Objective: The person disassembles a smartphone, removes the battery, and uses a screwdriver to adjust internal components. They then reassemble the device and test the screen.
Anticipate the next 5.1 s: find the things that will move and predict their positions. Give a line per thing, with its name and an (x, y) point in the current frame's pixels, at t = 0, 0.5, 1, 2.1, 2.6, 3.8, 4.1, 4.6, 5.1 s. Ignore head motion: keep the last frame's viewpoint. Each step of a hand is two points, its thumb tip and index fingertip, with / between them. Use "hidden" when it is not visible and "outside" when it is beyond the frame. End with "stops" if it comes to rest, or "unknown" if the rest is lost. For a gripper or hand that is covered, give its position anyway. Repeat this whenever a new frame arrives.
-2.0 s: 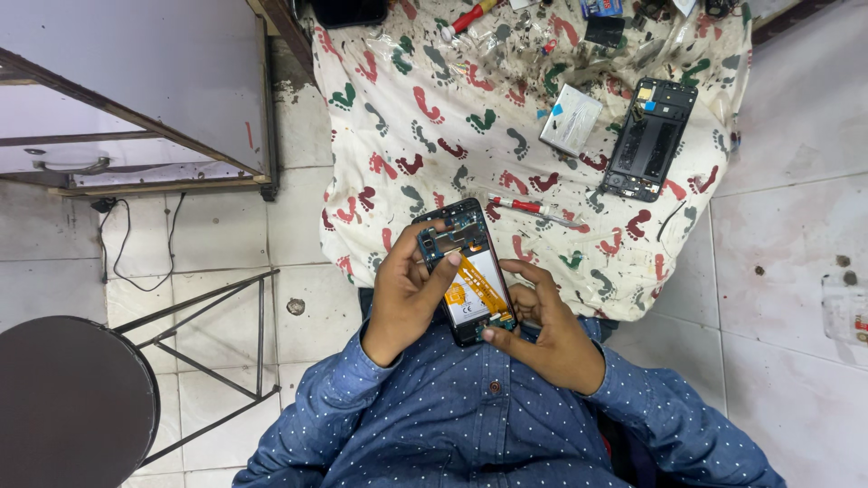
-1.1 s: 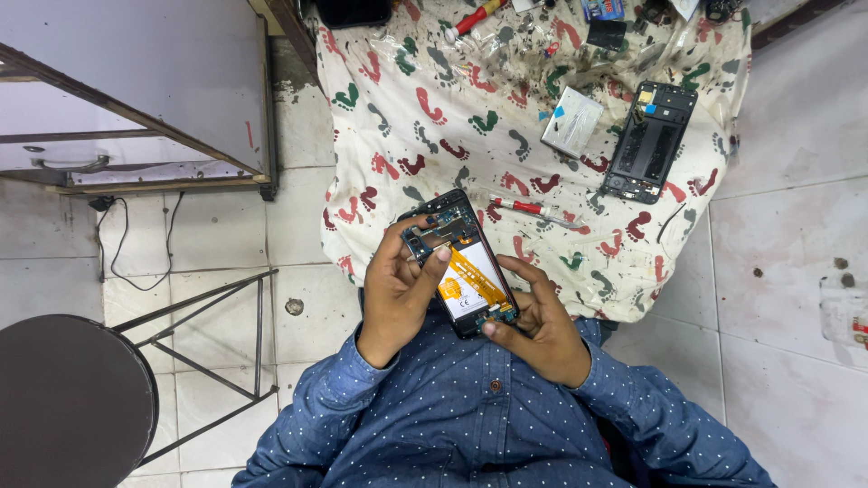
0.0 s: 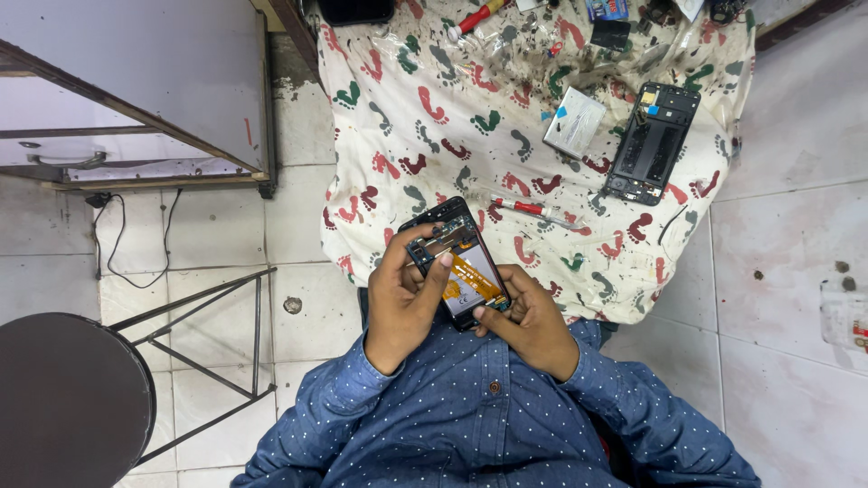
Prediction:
opened smartphone with orange flex cable: (456, 263) (450, 266) (462, 264) (482, 265) (497, 290) (495, 292) (494, 292) (512, 295) (509, 295)
red and white precision screwdriver: (528, 207) (533, 205) (587, 203) (587, 270) (601, 264) (598, 281) (590, 285) (596, 293) (602, 307)
left hand: (445, 260)/(436, 228) (442, 248)/(409, 192) (456, 251)/(463, 234) (482, 245)/(486, 241) (498, 298)/(503, 271) (505, 306)/(501, 285) (499, 301)/(497, 290) (499, 303)/(496, 297) (492, 296)/(493, 294)
right hand: (479, 312)/(477, 276) (522, 217)/(524, 195) (580, 217)/(587, 196) (578, 284)/(585, 260) (593, 275)/(612, 252) (587, 291)/(608, 267) (579, 294)/(601, 271) (582, 301)/(605, 275) (585, 313)/(621, 291)

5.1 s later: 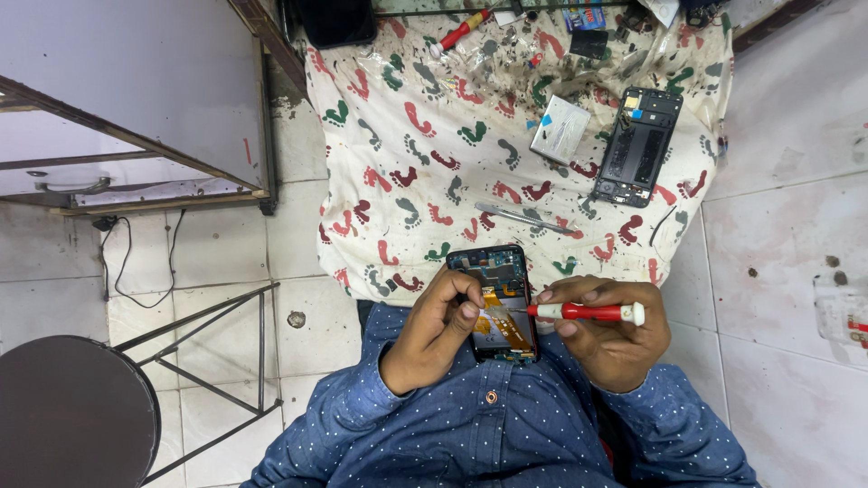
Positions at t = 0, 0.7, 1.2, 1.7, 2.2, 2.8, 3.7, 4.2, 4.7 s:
opened smartphone with orange flex cable: (492, 304) (486, 300) (395, 249) (317, 236) (451, 293) (466, 298) (471, 303) (471, 304) (458, 306)
red and white precision screwdriver: (575, 312) (562, 296) (486, 312) (453, 304) (557, 270) (563, 291) (571, 307) (563, 306) (581, 301)
left hand: (475, 305)/(477, 304) (478, 305)/(476, 296) (366, 238)/(375, 213) (282, 232)/(284, 204) (459, 311)/(448, 276) (467, 307)/(460, 295) (466, 309)/(467, 297) (469, 301)/(469, 292) (467, 289)/(461, 253)
right hand: (566, 318)/(599, 296) (556, 305)/(580, 282) (485, 325)/(492, 304) (454, 316)/(452, 301) (564, 271)/(580, 253) (563, 297)/(587, 276) (565, 312)/(603, 292) (554, 307)/(589, 294) (572, 298)/(616, 291)

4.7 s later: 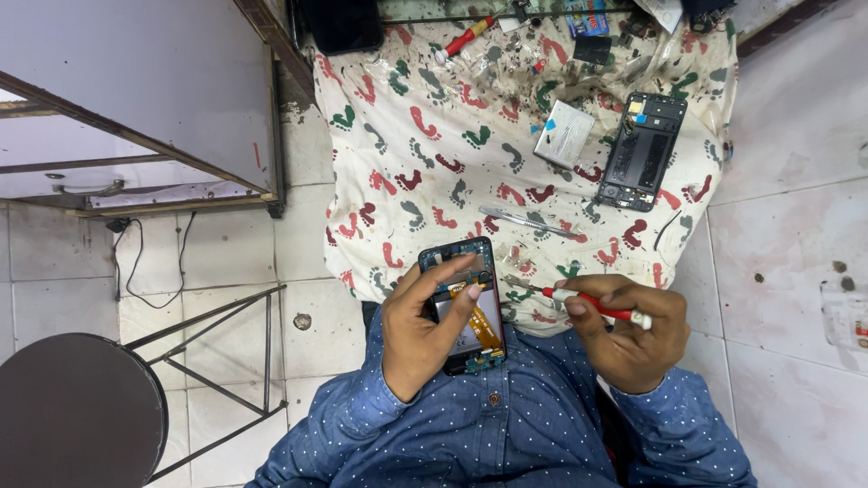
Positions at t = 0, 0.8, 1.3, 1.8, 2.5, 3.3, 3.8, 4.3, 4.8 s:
red and white precision screwdriver: (587, 302) (532, 328) (524, 317) (518, 317) (510, 316) (496, 290) hidden hidden hidden
left hand: (474, 289)/(467, 254) (463, 288)/(470, 264) (467, 286)/(474, 262) (460, 286)/(465, 263) (456, 281)/(428, 245) (457, 271)/(434, 244) (457, 262)/(436, 237) (468, 275)/(448, 250) (454, 262)/(432, 235)
right hand: (578, 300)/(622, 292) (526, 342)/(545, 337) (506, 322)/(534, 306) (498, 330)/(505, 307) (492, 316)/(503, 282) (477, 292)/(497, 269) (496, 309)/(486, 289) (488, 309)/(494, 294) (498, 310)/(496, 305)

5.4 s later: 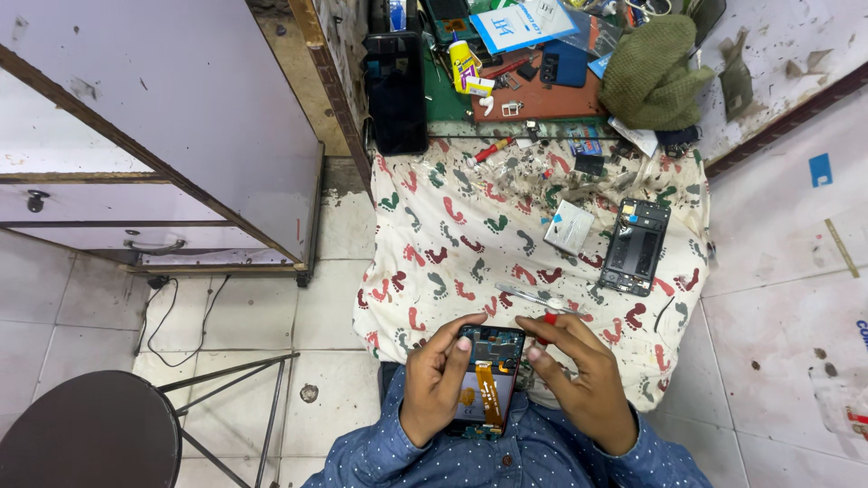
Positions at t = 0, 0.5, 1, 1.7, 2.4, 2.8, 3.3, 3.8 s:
opened smartphone with orange flex cable: (483, 381) (499, 351) (481, 379) (502, 421) stops
red and white precision screwdriver: (551, 319) (558, 318) (582, 385) (594, 359) (592, 366) (590, 374) (594, 376) (593, 384)
left hand: (465, 338)/(482, 315) (466, 359)/(472, 314) (456, 333)/(463, 308) (517, 389)/(522, 372) (522, 395)/(517, 379) (522, 393)/(516, 386) (513, 382)/(512, 379) (519, 389)/(515, 384)
right hand: (531, 351)/(526, 321) (549, 341)/(547, 340) (564, 401)/(558, 385) (604, 367)/(653, 333) (591, 374)/(651, 351) (583, 381)/(647, 359) (588, 382)/(652, 368) (585, 389)/(653, 380)

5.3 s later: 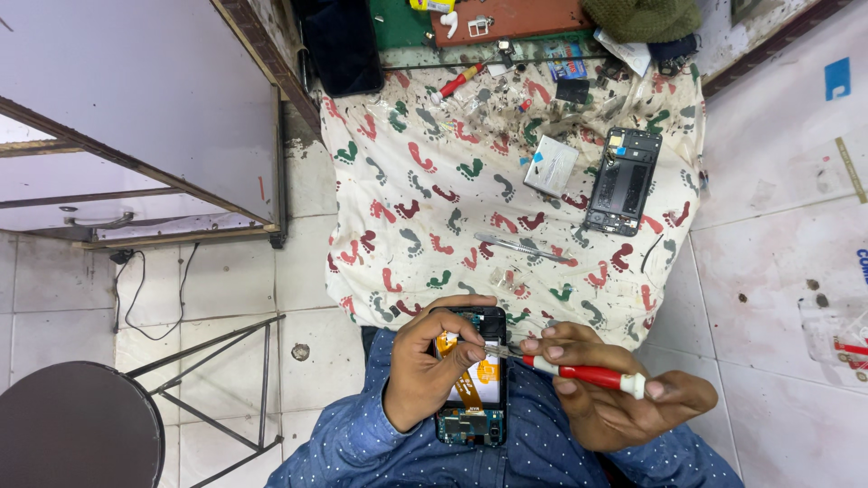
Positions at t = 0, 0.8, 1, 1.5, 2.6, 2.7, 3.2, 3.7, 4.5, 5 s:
red and white precision screwdriver: (571, 370) (568, 359) (578, 356) (556, 369) (575, 326) (579, 328) (580, 337) (577, 341) (555, 374) (536, 391)
left hand: (485, 347)/(475, 342) (487, 342)/(482, 330) (457, 328)/(471, 293) (456, 324)/(468, 311) (479, 350)/(474, 341) (479, 350)/(472, 342) (481, 354)/(467, 346) (481, 352)/(468, 341) (453, 331)/(468, 298) (461, 337)/(473, 298)
right hand: (564, 373)/(608, 370) (551, 364)/(620, 359) (557, 358)/(607, 342) (538, 376)/(537, 353) (572, 326)/(635, 320) (575, 326)/(639, 322) (574, 339)/(641, 332) (573, 344)/(639, 335) (535, 378)/(530, 358) (507, 394)/(535, 374)

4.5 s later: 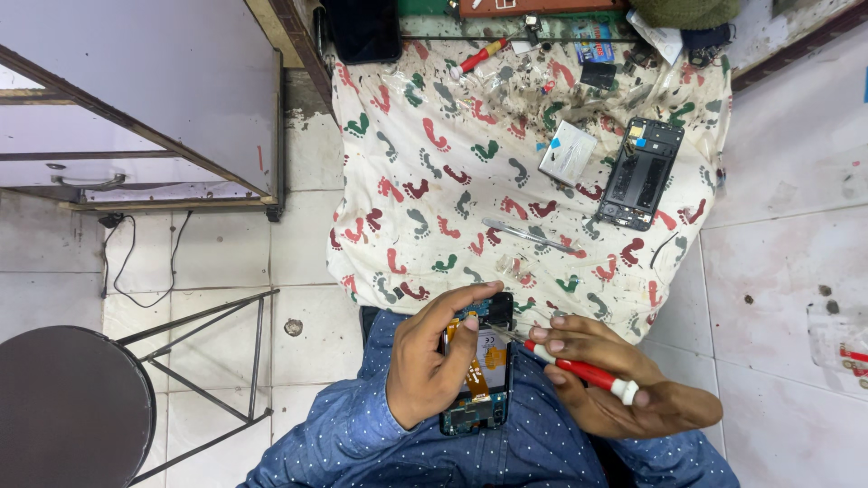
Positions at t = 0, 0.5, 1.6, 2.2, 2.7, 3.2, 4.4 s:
opened smartphone with orange flex cable: (477, 363) (481, 365) (481, 365) (486, 358) (488, 359) (318, 295) (458, 354)
red and white precision screwdriver: (570, 366) (554, 383) (555, 362) (555, 351) (591, 337) (507, 272) (556, 282)
left hand: (471, 318)/(488, 284) (478, 324)/(492, 285) (476, 312)/(474, 266) (480, 306)/(480, 262) (465, 308)/(484, 267) (266, 264)/(256, 224) (449, 320)/(468, 304)
right hand: (548, 368)/(547, 349) (522, 385)/(555, 367) (520, 359)/(569, 355) (526, 359)/(571, 350) (573, 320)/(657, 317) (501, 280)/(532, 259) (563, 282)/(599, 256)

